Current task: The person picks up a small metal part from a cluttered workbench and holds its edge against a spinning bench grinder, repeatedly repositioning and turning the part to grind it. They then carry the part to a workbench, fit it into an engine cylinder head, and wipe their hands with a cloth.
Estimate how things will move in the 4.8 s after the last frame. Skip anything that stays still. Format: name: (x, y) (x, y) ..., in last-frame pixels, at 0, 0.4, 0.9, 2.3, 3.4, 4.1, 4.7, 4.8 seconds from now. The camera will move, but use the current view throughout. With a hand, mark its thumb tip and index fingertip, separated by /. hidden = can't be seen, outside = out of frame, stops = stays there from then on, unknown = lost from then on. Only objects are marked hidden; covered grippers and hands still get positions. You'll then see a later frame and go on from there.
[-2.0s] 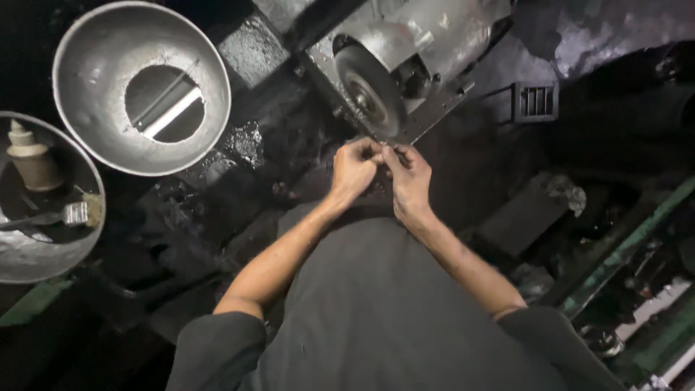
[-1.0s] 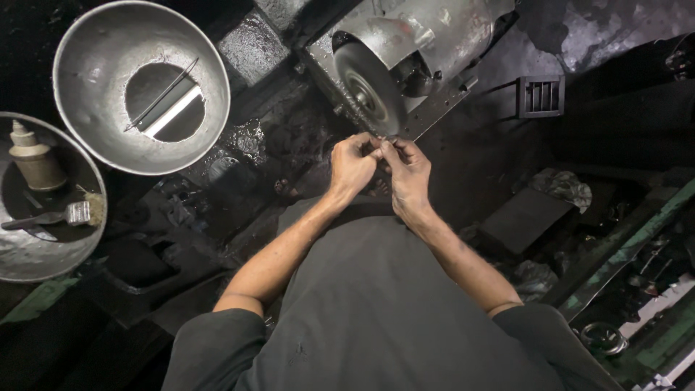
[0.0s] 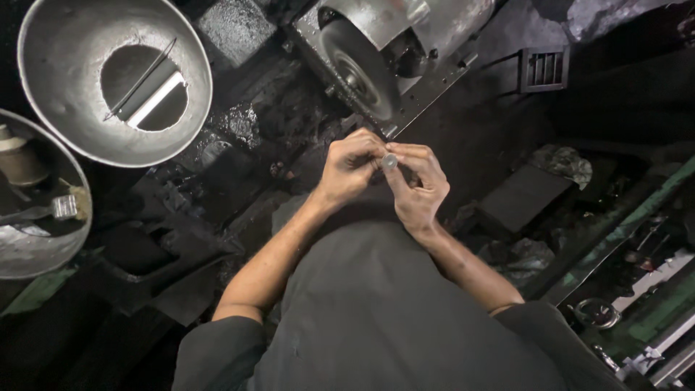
small round metal part: (389, 162) (390, 146) (374, 127) (375, 123) stops
left hand: (386, 161)/(386, 155) (383, 152)/(383, 146) (370, 136)/(366, 128) stops
right hand: (385, 160)/(392, 157) (388, 152)/(387, 145) (380, 131)/(373, 129) (379, 128)/(379, 124) stops

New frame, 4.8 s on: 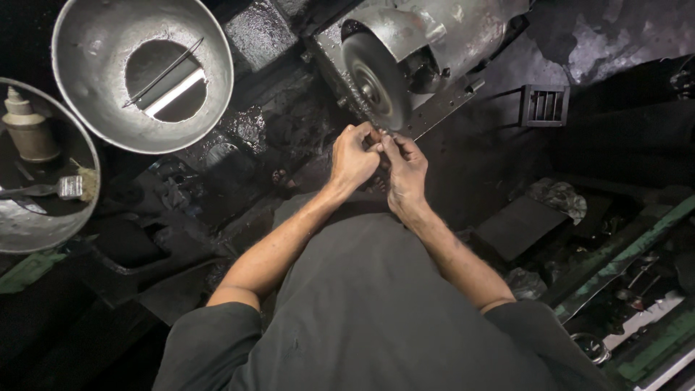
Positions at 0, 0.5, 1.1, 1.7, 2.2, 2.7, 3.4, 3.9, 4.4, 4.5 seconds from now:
small round metal part: (382, 133) (383, 132) (383, 133) (382, 133) (383, 132) (383, 132) (383, 131) (384, 132) (401, 164) (402, 163)
left hand: (380, 144)/(375, 140) (380, 144)/(376, 140) (379, 145)/(374, 142) (382, 144)/(375, 140) (379, 143)/(377, 136) (374, 141)/(377, 134) (375, 142)/(377, 133) (377, 144)/(379, 136) (397, 172)/(397, 161) (397, 177)/(399, 162)
right hand: (388, 139)/(385, 135) (388, 140)/(385, 135) (389, 139)/(386, 137) (388, 138)/(384, 136) (388, 138)/(385, 135) (388, 139)/(386, 134) (388, 138)/(387, 135) (389, 139)/(388, 136) (397, 170)/(404, 167) (397, 168)/(406, 166)

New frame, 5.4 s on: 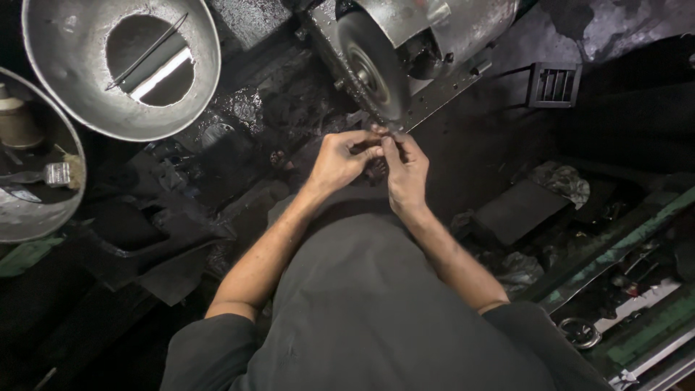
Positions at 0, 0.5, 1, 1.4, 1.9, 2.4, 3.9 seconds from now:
small round metal part: (387, 133) (374, 122) (375, 122) (376, 121) (376, 119) (379, 119) (377, 125)
left hand: (382, 149)/(382, 134) (365, 131)/(364, 119) (368, 134)/(364, 121) (370, 134)/(368, 123) (370, 132)/(370, 124) (370, 133)/(376, 124) (371, 138)/(368, 130)
right hand: (387, 140)/(380, 134) (378, 130)/(369, 125) (380, 126)/(370, 122) (382, 126)/(377, 123) (381, 125)/(377, 122) (384, 127)/(383, 122) (382, 132)/(375, 128)

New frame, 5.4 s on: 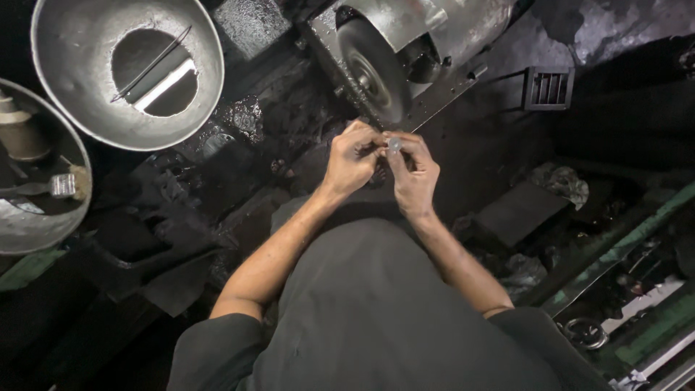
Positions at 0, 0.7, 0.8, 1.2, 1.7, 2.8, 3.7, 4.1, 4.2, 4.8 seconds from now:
small round metal part: (393, 144) (379, 127) (379, 126) (378, 125) (380, 126) (387, 165) (377, 127) stops
left hand: (382, 150)/(383, 141) (375, 138)/(372, 134) (375, 137)/(371, 135) (373, 137)/(368, 135) (377, 139)/(376, 132) (384, 161)/(386, 156) (370, 137)/(370, 129) stops
right hand: (391, 149)/(389, 145) (386, 133)/(379, 129) (385, 132)/(377, 129) (383, 130)/(376, 126) (386, 132)/(381, 127) (389, 166)/(391, 157) (383, 132)/(378, 129) stops

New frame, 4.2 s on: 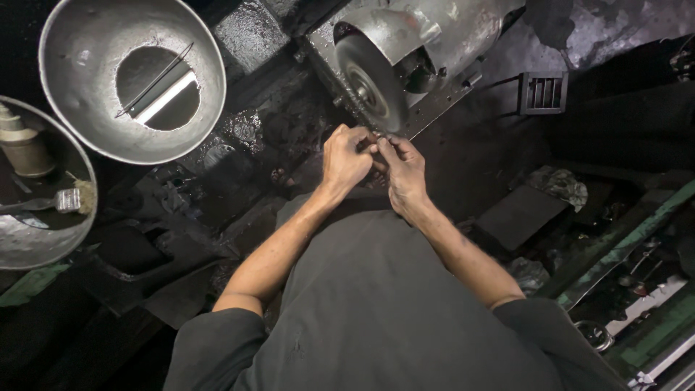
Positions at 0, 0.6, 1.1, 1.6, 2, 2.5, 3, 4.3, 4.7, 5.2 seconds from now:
small round metal part: (378, 136) (379, 134) (379, 134) (378, 134) (378, 134) (378, 134) (377, 133) (376, 133) (386, 138) (396, 148)
left hand: (373, 146)/(373, 138) (374, 147)/(374, 140) (374, 146)/(375, 139) (373, 145)/(370, 141) (374, 147)/(373, 140) (373, 146)/(376, 139) (373, 144)/(370, 139) (369, 144)/(374, 137) (382, 147)/(383, 139) (390, 159)/(388, 144)
right hand: (384, 142)/(380, 138) (385, 141)/(381, 137) (385, 140)/(381, 136) (386, 140)/(380, 136) (385, 140)/(381, 135) (385, 140)/(380, 136) (385, 141)/(380, 137) (383, 139)/(380, 135) (388, 145)/(389, 140) (392, 153)/(397, 148)

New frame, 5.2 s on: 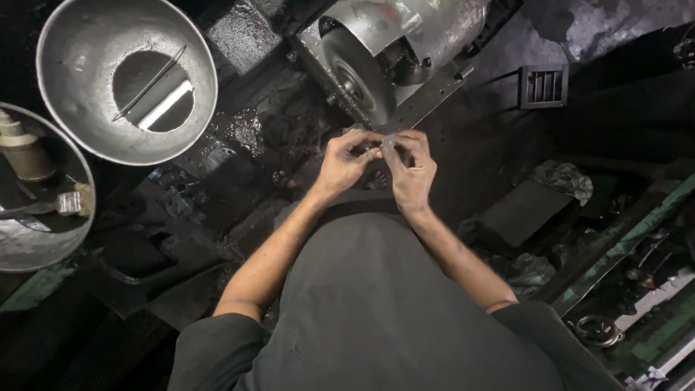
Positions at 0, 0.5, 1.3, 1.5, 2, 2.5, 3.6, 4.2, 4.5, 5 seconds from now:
small round metal part: (388, 142) (367, 132) (369, 128) (370, 128) (372, 129) (379, 151) (366, 130) (376, 133) (383, 152) (376, 148)
left hand: (383, 154)/(381, 138) (363, 141)/(361, 132) (364, 136)/(363, 129) (365, 137)/(364, 130) (368, 139)/(368, 132) (375, 157)/(374, 152) (364, 138)/(363, 130) (374, 144)/(380, 136) (375, 153)/(379, 148) (371, 150)/(371, 144)
right hand: (384, 148)/(389, 142) (373, 140)/(367, 138) (374, 134)/(370, 131) (374, 133)/(372, 130) (378, 136)/(374, 131) (375, 155)/(378, 149) (371, 135)/(371, 130) (376, 137)/(383, 134) (377, 154)/(385, 150) (375, 155)/(379, 144)

